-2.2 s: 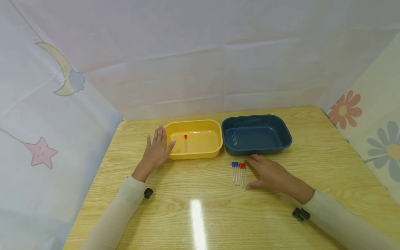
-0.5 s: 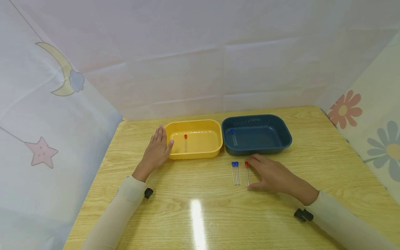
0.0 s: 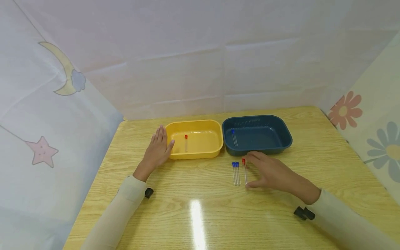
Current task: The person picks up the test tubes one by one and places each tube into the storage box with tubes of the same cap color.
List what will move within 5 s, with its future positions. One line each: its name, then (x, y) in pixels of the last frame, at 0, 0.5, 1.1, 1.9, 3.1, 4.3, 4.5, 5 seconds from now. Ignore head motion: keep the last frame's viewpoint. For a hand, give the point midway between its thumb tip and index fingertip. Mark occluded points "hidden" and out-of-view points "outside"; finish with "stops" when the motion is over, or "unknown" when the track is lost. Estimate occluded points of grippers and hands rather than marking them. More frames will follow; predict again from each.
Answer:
red-capped test tube: (245, 172) (238, 168) (232, 162) (225, 157) (214, 146) (206, 137) (204, 137) (201, 136)
right hand: (249, 174) (241, 169) (235, 163) (228, 157) (217, 147) (209, 137) (207, 136) (203, 136)

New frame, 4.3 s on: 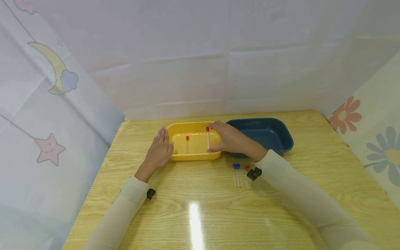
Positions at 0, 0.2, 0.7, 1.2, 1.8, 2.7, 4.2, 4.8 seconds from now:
red-capped test tube: (208, 139) (206, 138) (203, 137) (199, 139) (195, 140) (193, 141) stops
right hand: (210, 139) (209, 138) (205, 137) (201, 139) (198, 140) (195, 142) (196, 146) (195, 146)

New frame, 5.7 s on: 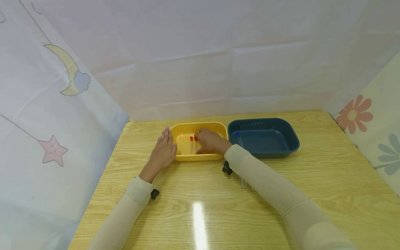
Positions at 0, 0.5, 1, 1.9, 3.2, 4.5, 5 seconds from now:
right hand: (199, 147) (200, 146) (200, 144) (205, 142) (224, 151) (247, 166) (253, 171)

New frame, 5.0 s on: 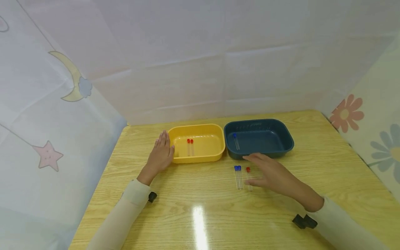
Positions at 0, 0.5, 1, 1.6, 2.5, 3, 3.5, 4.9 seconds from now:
red-capped test tube: (249, 179) (249, 179) (249, 179) (249, 179) (250, 179) (250, 179) (249, 179) (232, 173)
right hand: (249, 171) (253, 175) (254, 177) (254, 179) (254, 180) (254, 180) (254, 180) (237, 175)

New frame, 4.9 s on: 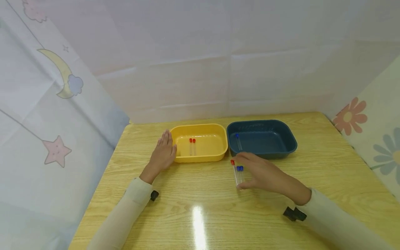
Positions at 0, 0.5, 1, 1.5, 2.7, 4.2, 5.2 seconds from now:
red-capped test tube: (235, 174) (229, 167) (223, 158) (217, 150) (207, 140) (200, 144) (199, 145)
right hand: (240, 175) (231, 167) (226, 159) (220, 150) (210, 140) (202, 144) (202, 145)

